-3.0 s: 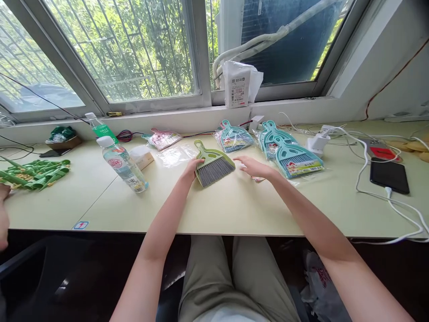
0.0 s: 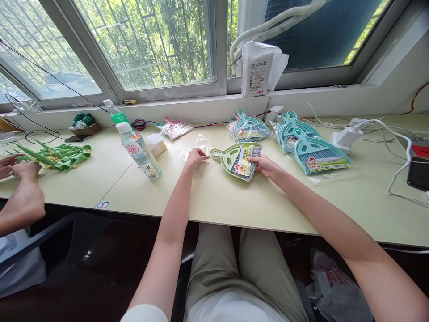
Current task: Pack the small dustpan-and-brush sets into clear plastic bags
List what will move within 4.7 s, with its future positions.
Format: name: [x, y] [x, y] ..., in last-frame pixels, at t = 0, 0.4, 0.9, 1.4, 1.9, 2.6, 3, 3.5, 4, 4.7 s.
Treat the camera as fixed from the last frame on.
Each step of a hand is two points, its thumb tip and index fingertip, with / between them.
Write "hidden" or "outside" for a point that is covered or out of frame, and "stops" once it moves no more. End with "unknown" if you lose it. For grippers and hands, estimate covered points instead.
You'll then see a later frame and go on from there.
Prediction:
green dustpan and brush set: [239, 160] [235, 156] [238, 148] [245, 138] [249, 132] [251, 136] [251, 137] [239, 144] [233, 145] [232, 150]
colorful label card: [244, 161] [239, 160] [240, 154] [249, 146] [255, 142] [256, 145] [255, 145] [243, 151] [234, 149] [233, 153]
clear plastic bag: [196, 148] [210, 143] [224, 122] [233, 108] [241, 112] [250, 131] [250, 135] [239, 148] [235, 146] [233, 151]
left hand: [211, 157]/[205, 157] [220, 147]/[221, 145] [229, 142]/[228, 129] [231, 138]/[216, 121] [237, 148]/[242, 143] [253, 159]/[250, 152] [256, 158]/[245, 145] [235, 156]/[235, 152] [220, 148]/[223, 145] [221, 158]/[223, 152]
right hand: [246, 160]/[245, 156] [240, 156]/[241, 152] [243, 153]/[243, 150] [249, 147]/[250, 143] [256, 143]/[256, 138] [256, 145]/[259, 141] [256, 142]/[259, 142] [250, 144]/[246, 151] [255, 152]/[253, 147] [253, 149]/[254, 154]

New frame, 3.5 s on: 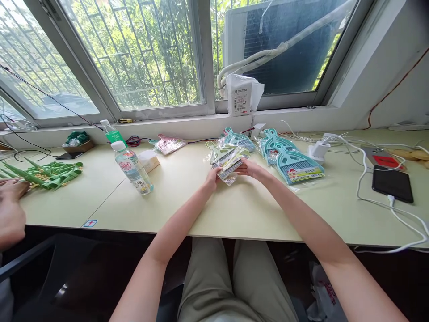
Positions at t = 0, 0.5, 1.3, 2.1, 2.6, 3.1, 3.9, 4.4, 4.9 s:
green dustpan and brush set: [227, 158] [221, 160] [221, 164] [230, 158] [226, 157] [231, 146] [240, 149] stops
colorful label card: [231, 165] [223, 163] [222, 166] [232, 165] [229, 164] [237, 151] [243, 157] stops
clear plastic bag: [227, 162] [223, 161] [221, 165] [230, 160] [226, 158] [231, 147] [241, 150] stops
pink dustpan: [170, 144] [170, 144] [170, 144] [170, 144] [170, 144] [170, 144] [169, 144] [203, 169] [209, 174]
pink brush with white bristles: [170, 144] [170, 144] [170, 144] [170, 144] [170, 144] [170, 144] [170, 144] [203, 170] [209, 175]
clear plastic bag: [171, 145] [171, 145] [171, 145] [171, 145] [171, 145] [171, 145] [170, 144] [202, 171] [209, 176]
left hand: [224, 169]/[225, 166] [210, 163]/[213, 160] [212, 171]/[213, 166] [227, 174]/[214, 150] [216, 166]/[208, 153] [203, 166]/[205, 158] [175, 157]/[174, 152] [197, 178]/[199, 178] [198, 174]/[200, 175]
right hand: [237, 159]/[234, 165] [242, 165]/[241, 160] [239, 163]/[241, 167] unknown

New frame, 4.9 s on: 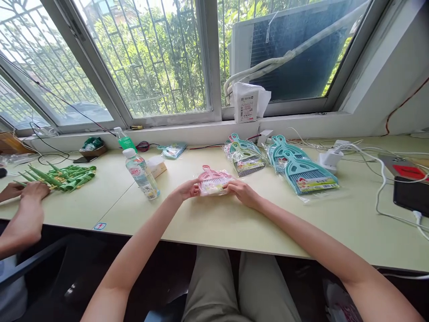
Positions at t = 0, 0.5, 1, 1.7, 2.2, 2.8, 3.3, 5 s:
pink dustpan: [214, 181] [221, 157] [223, 165] [228, 171] [240, 171] [225, 173] [215, 171] [224, 185]
pink brush with white bristles: [214, 182] [221, 157] [224, 165] [229, 171] [240, 171] [226, 174] [216, 172] [269, 177]
colorful label card: [215, 188] [230, 163] [235, 171] [240, 175] [249, 176] [237, 184] [274, 188] [274, 188]
clear plastic bag: [214, 183] [223, 158] [224, 165] [228, 170] [177, 157] [191, 162] stops
left hand: [204, 181]/[205, 181] [215, 171]/[215, 169] [220, 186]/[224, 177] [219, 180]/[227, 177] [186, 170]/[177, 164] [219, 168]/[219, 165] [199, 159]/[206, 160] [218, 170]/[218, 177]
right hand: [230, 189]/[225, 195] [236, 172]/[234, 172] [241, 170]/[241, 163] [235, 176]/[247, 160] [251, 174]/[254, 163] [246, 165]/[237, 164] [267, 160]/[267, 152] [263, 159]/[261, 169]

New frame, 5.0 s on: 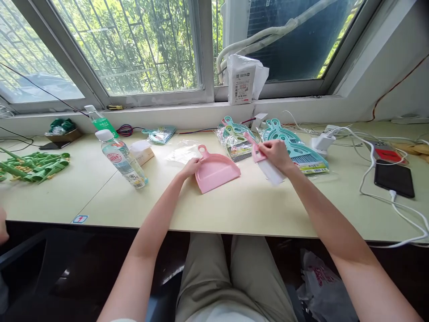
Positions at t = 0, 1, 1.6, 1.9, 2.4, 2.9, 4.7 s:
pink dustpan: [217, 171] [221, 175] [234, 184] [231, 194] [224, 193] [223, 189] [221, 154]
pink brush with white bristles: [264, 161] [251, 161] [234, 182] [233, 191] [225, 190] [223, 186] [221, 154]
colorful label card: [269, 173] [269, 173] [269, 173] [269, 173] [269, 173] [269, 173] [225, 161]
left hand: [210, 155]/[210, 162] [208, 164]/[205, 169] [229, 172]/[231, 172] [233, 175]/[234, 178] [227, 174]/[226, 178] [225, 171]/[222, 175] unknown
right hand: [258, 143]/[256, 153] [246, 154]/[249, 158] [229, 162]/[232, 150] [232, 166]/[231, 161] [228, 167]/[229, 158] [227, 177]/[225, 165] [235, 156]/[248, 145]

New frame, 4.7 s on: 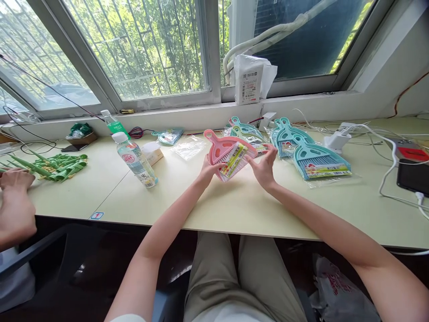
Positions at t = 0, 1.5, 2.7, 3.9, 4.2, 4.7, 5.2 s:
pink dustpan: [229, 155] [239, 164] [238, 145] [238, 149] [247, 150] [241, 153] [240, 153]
pink brush with white bristles: [229, 155] [239, 164] [238, 146] [239, 149] [247, 150] [241, 153] [240, 153]
colorful label card: [233, 161] [244, 164] [242, 156] [249, 151] [260, 149] [248, 160] [246, 163]
clear plastic bag: [190, 148] [198, 151] [234, 133] [241, 148] [248, 150] [242, 157] [240, 156]
right hand: [244, 156]/[256, 145] [248, 165]/[247, 160] [242, 158]/[244, 156] [251, 157]/[251, 148] [257, 158]/[258, 149] [242, 165]/[252, 155] [247, 158]/[255, 152]

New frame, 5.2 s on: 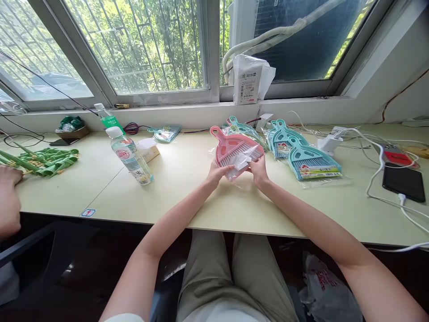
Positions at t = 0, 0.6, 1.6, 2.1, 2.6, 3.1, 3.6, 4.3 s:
pink dustpan: [237, 152] [237, 154] [229, 159] [232, 158] [237, 152] [233, 150] [249, 139] [255, 143]
pink brush with white bristles: [237, 153] [237, 154] [229, 159] [232, 158] [237, 152] [233, 150] [249, 139] [255, 143]
colorful label card: [243, 162] [243, 162] [234, 163] [236, 164] [240, 158] [237, 158] [251, 146] [262, 148]
clear plastic bag: [238, 156] [238, 160] [231, 161] [233, 161] [238, 154] [234, 153] [250, 143] [256, 145]
left hand: [236, 166]/[230, 155] [239, 168]/[230, 154] [223, 167]/[221, 158] [229, 167]/[221, 150] [240, 172]/[232, 149] [221, 153]/[225, 160] [237, 151]/[237, 141] [193, 140]/[190, 134]
right hand: [244, 157]/[252, 152] [245, 153]/[253, 152] [247, 154]/[247, 156] [246, 155]/[247, 155] [250, 153]/[253, 145] [251, 151]/[253, 147] unknown

